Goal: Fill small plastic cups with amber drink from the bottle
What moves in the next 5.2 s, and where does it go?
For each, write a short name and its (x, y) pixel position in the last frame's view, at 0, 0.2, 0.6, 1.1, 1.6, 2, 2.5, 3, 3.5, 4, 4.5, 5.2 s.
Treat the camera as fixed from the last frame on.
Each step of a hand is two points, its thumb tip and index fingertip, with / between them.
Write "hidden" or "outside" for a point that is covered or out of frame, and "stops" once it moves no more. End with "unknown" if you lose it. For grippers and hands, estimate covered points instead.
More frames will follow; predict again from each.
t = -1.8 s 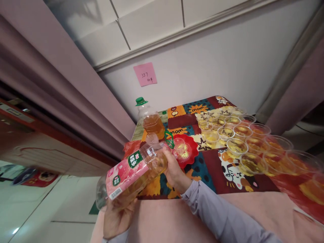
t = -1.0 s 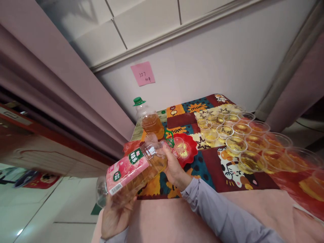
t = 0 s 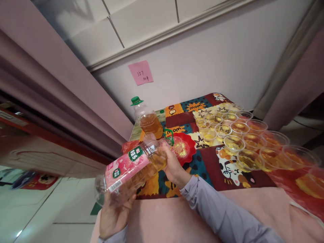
left hand: (114, 189)/(117, 173) (113, 188)/(116, 172) (113, 189)/(115, 176) (112, 189)/(116, 175) (113, 190)/(119, 178) (113, 189)/(117, 178) (112, 190)/(117, 180) (112, 190)/(118, 177) (113, 190)/(118, 175) (114, 189)/(120, 174) (114, 190)/(121, 175) (145, 198)/(119, 182)
right hand: (163, 141)/(155, 146) (163, 141)/(155, 147) (163, 142)/(154, 149) (162, 141)/(154, 148) (162, 142)/(153, 148) (162, 142)/(154, 149) (162, 141)/(154, 148) (162, 142)/(154, 149) (162, 142)/(156, 150) (163, 142)/(155, 151) (163, 141)/(156, 150) (147, 156)/(151, 150)

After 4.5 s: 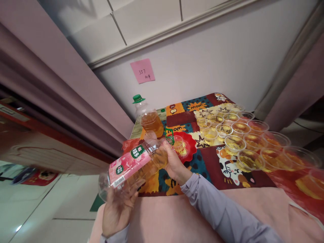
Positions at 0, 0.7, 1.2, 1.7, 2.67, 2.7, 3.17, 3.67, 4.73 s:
small clear plastic cup: (180, 146) (180, 146) (180, 146) (179, 148) (210, 138) (211, 140) (216, 141) (211, 141) (219, 152)
left hand: (115, 186)/(121, 172) (145, 195)/(120, 178) (147, 189)/(116, 179) (144, 186)/(116, 177) (143, 184)/(116, 174) (143, 184)/(116, 174) (143, 185)/(115, 174) (142, 185)/(114, 175) (142, 186)/(115, 178)
right hand: (164, 140)/(157, 148) (148, 154)/(153, 148) (119, 181)/(132, 161) (171, 143)/(171, 132) (209, 143)/(207, 130) (210, 145)/(209, 133) (215, 151)/(216, 137) (204, 147)/(207, 127) unknown

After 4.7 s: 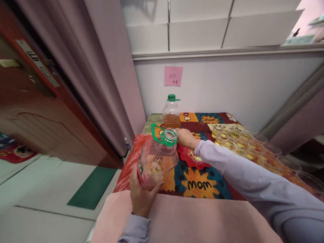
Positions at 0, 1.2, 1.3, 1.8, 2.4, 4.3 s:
large clear bottle with pink label: (156, 161) (159, 160) (160, 159) (168, 159) (171, 160) (163, 158)
left hand: (160, 179)/(134, 165) (163, 179)/(136, 163) (163, 179)/(137, 164) (162, 184)/(142, 167) (138, 168)/(152, 162) (146, 169)/(134, 156)

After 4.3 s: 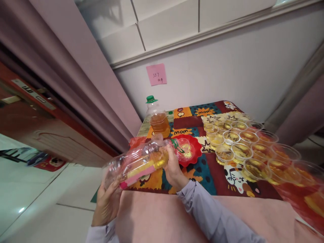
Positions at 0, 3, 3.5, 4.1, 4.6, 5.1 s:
large clear bottle with pink label: (140, 163) (141, 160) (142, 163) (133, 172) (134, 166) (135, 167)
left hand: (120, 177)/(115, 164) (124, 169)/(118, 158) (124, 178)/(124, 164) (146, 184)/(116, 175) (144, 182)/(113, 176) (144, 182)/(113, 177)
right hand: (168, 144)/(160, 145) (172, 141)/(163, 141) (161, 144)/(159, 142) (126, 183)/(137, 158) (182, 147)/(184, 134) (181, 148)/(184, 136)

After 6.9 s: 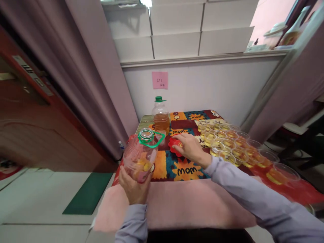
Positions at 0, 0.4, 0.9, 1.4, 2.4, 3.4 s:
large clear bottle with pink label: (139, 157) (140, 159) (140, 158) (140, 157) (145, 158) (152, 156)
small clear plastic cup: hidden hidden (160, 132) (183, 141) (184, 144) (190, 138)
left hand: (151, 170)/(121, 165) (150, 171)/(121, 167) (149, 171)/(121, 167) (152, 171)/(122, 165) (153, 171)/(124, 164) (124, 170)/(133, 163)
right hand: (174, 145)/(173, 139) (163, 138)/(158, 136) (160, 135)/(160, 135) (184, 138)/(184, 139) (185, 144)/(186, 134) (166, 137)/(163, 134)

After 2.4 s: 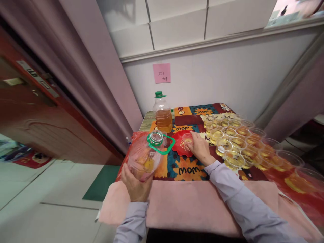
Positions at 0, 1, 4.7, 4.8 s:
large clear bottle with pink label: (145, 157) (151, 156) (154, 153) (150, 154)
left hand: (153, 170)/(124, 163) (122, 170)/(134, 161) unknown
right hand: (187, 142)/(189, 131) (163, 137)/(161, 134) (175, 130)/(173, 129) (173, 133)/(170, 128)

